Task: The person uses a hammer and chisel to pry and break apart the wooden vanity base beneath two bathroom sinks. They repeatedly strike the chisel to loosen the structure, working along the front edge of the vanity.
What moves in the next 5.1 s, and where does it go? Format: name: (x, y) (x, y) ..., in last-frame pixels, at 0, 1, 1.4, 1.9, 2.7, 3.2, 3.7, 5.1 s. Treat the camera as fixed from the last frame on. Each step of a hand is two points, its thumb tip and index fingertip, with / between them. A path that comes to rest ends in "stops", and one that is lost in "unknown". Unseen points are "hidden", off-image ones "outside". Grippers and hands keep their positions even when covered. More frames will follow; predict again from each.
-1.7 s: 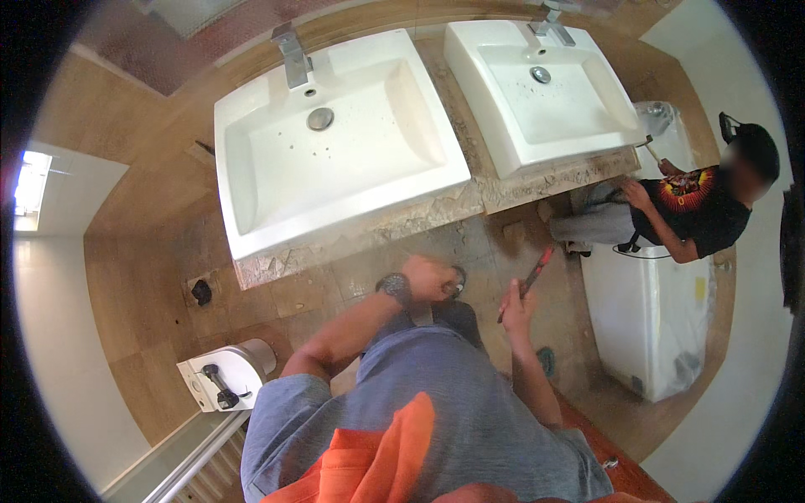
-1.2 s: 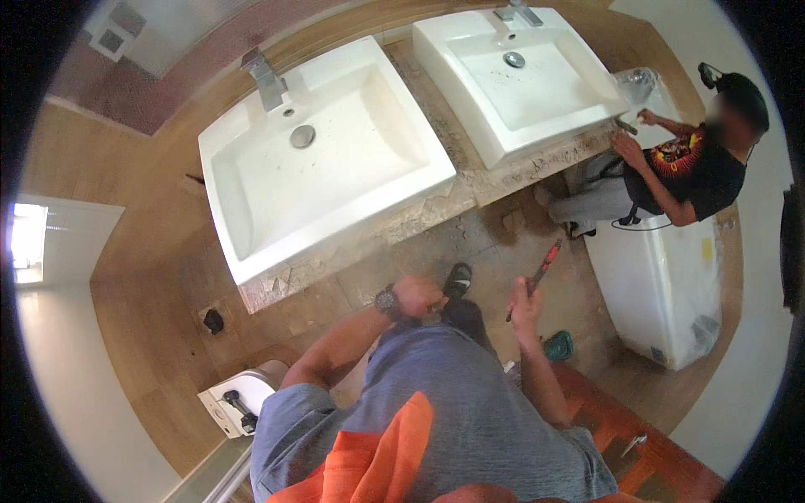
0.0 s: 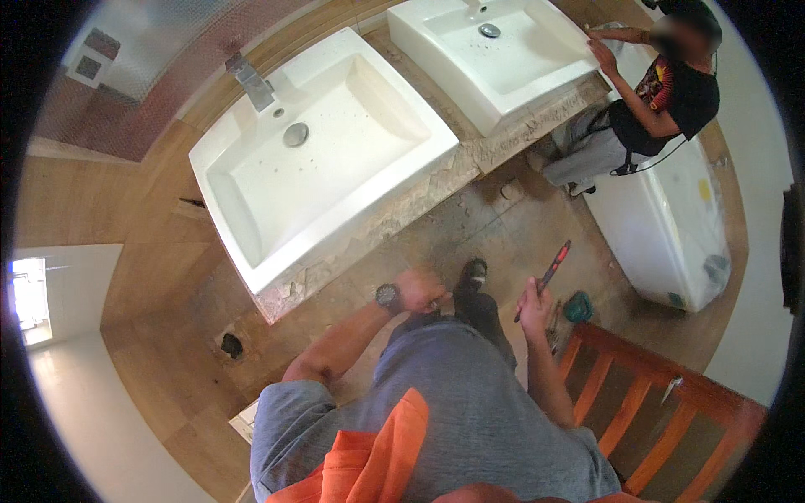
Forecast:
adjustable wrench with red and black handle: (546, 278) (548, 328) (537, 346) (474, 366) (453, 380) (439, 351) (412, 327) (371, 314)
long metal chisel with dark handle: (424, 294) (436, 262) (409, 245) (411, 287) (400, 256) (386, 262) (383, 247) (382, 244)
left hand: (449, 298)/(435, 295) (462, 297)/(455, 292) (434, 287)/(428, 279) (417, 312)/(420, 305) (392, 303)/(401, 296) (391, 298)/(390, 290) (384, 285)/(382, 282) (375, 280)/(382, 274)
right hand: (531, 279)/(528, 290) (534, 331)/(532, 338) (524, 345)/(519, 349) (462, 358)/(456, 364) (442, 372)/(435, 377) (423, 347)/(421, 352) (391, 337)/(401, 334) (377, 322)/(384, 320)

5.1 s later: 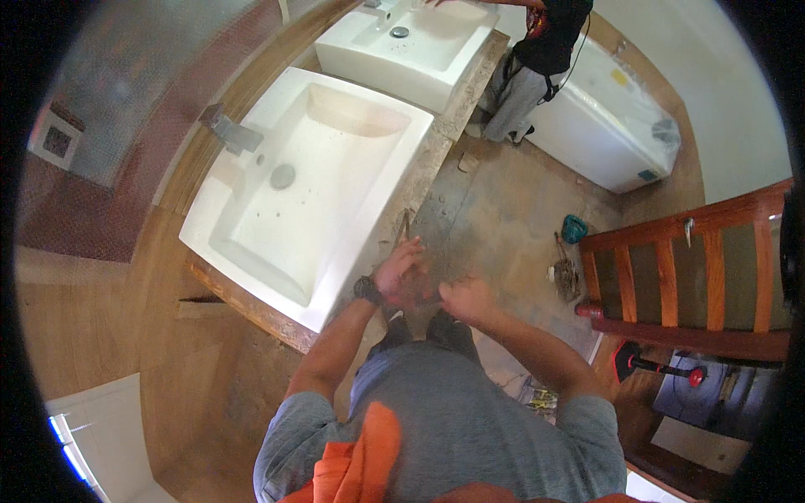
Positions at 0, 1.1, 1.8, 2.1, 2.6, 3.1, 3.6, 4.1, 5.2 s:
adjustable wrench with red and black handle: (434, 297) (433, 301) (444, 301) (489, 295) (481, 301) (483, 292) (471, 300) (444, 307) (420, 297)
long metal chisel with dark handle: (407, 236) (409, 242) (409, 247) (416, 251) (409, 244) (411, 244) (412, 251) (407, 241) (407, 240)
left hand: (417, 271)/(420, 262) (419, 274)/(422, 262) (415, 277)/(418, 254) (421, 278)/(424, 255) (412, 254)/(416, 264) (411, 261)/(416, 272) (411, 260)/(420, 268) (406, 235)/(415, 246) (403, 240)/(415, 247)
right hand: (443, 300)/(449, 294) (437, 314)/(445, 305) (448, 311)/(459, 305) (478, 304)/(487, 312) (470, 310)/(477, 319) (473, 300)/(479, 313) (463, 310)/(469, 316) (438, 322)/(445, 311) (431, 307)/(438, 296)

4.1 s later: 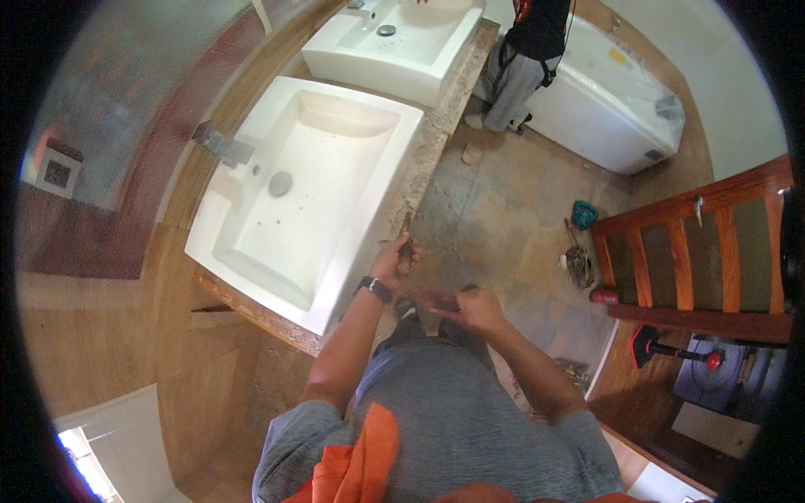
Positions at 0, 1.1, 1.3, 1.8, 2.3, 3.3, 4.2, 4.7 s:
adjustable wrench with red and black handle: (447, 303) (423, 295) (438, 269) (419, 306) (435, 276) (511, 299) (501, 292) (470, 282)
left hand: (404, 233)/(415, 243) (403, 238)/(416, 244) (403, 240)/(416, 245) (401, 238)/(415, 244) (401, 240)/(414, 243) (415, 264)/(419, 273) (409, 257)/(415, 267) (411, 242)/(419, 253)
right hand: (442, 319)/(448, 307) (433, 304)/(440, 292) (439, 293)/(447, 283) (429, 310)/(433, 301) (441, 293)/(446, 284) (504, 309)/(513, 321) (493, 300)/(501, 315) (462, 298)/(471, 294)

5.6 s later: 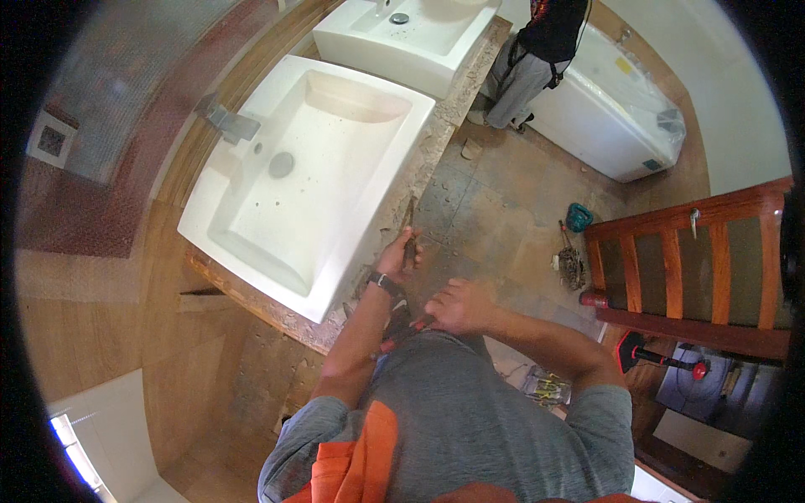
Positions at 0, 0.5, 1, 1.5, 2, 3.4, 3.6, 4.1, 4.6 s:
adjustable wrench with red and black handle: (419, 324) (430, 283) (419, 295) (438, 273) (422, 303) (527, 292) (527, 292) (543, 274) (539, 259)
long metal chisel with dark handle: (410, 231) (413, 228) (408, 227) (414, 228) (409, 232) (415, 246) (403, 236) (410, 232) (421, 245)
left hand: (407, 227)/(421, 234) (409, 224)/(421, 232) (404, 222)/(417, 227) (408, 223)/(420, 227) (404, 226)/(418, 230) (418, 255)/(417, 263) (408, 253)/(404, 261) (420, 247)/(418, 256) (430, 250)/(437, 258)
right hand: (425, 314)/(439, 297) (436, 299)/(440, 287) (425, 300)/(433, 293) (441, 289)/(447, 279) (434, 297)/(439, 291) (520, 299)/(523, 313) (521, 299)/(526, 312) (537, 279)/(544, 291) (533, 268)/(542, 278)

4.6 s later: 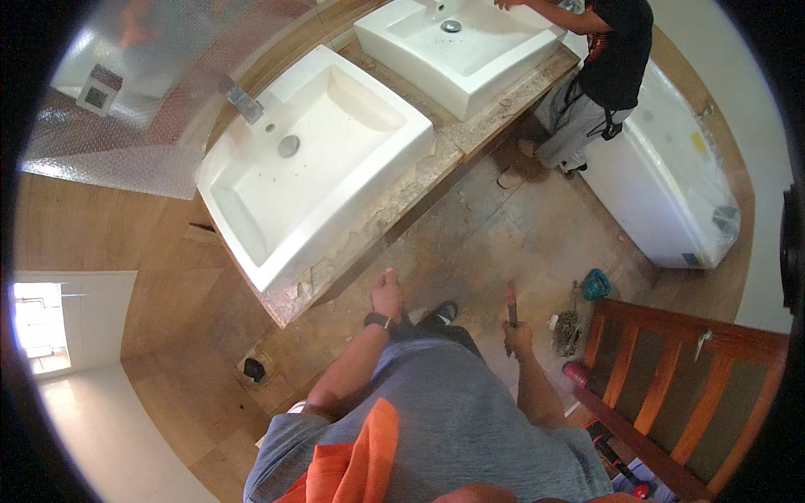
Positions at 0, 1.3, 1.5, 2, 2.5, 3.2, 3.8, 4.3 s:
adjustable wrench with red and black handle: (512, 316) (529, 341) (530, 331) (524, 279) (539, 257) (540, 262) (523, 259) (492, 205)
long metal chisel with dark handle: (386, 259) (440, 212) (435, 225) (417, 223) (415, 226) (414, 222) (418, 232) (390, 240)
left hand: (391, 266)/(399, 277) (454, 215)/(455, 222) (445, 235)/(451, 243) (426, 229)/(434, 240) (424, 235)/(427, 247) (425, 232)/(425, 246) (425, 241)/(434, 259) (395, 256)/(387, 275)
right hand: (503, 322)/(507, 335) (518, 348)/(521, 361) (518, 335)/(522, 348) (515, 288)/(520, 302) (535, 267)/(545, 275) (538, 274)/(548, 282) (522, 272)/(532, 276) (493, 221)/(502, 220)

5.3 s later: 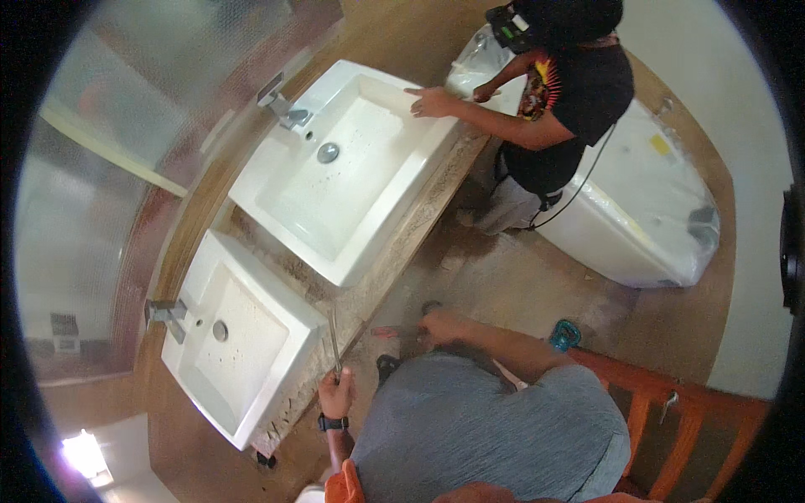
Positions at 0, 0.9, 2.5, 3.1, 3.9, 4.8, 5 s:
adjustable wrench with red and black handle: (405, 332) (367, 369) outside (321, 502) stops
long metal chisel with dark handle: (336, 352) (342, 431) outside outside outside outside outside
left hand: (348, 369)/(350, 381) (363, 422)/(373, 426) outside outside outside outside (318, 502)/outside
right hand: (422, 342)/(426, 332) (384, 367)/(384, 353) outside/(344, 498) (328, 493)/(322, 492) (320, 483)/(319, 476) (415, 371)/(427, 369) (420, 367)/(432, 364)

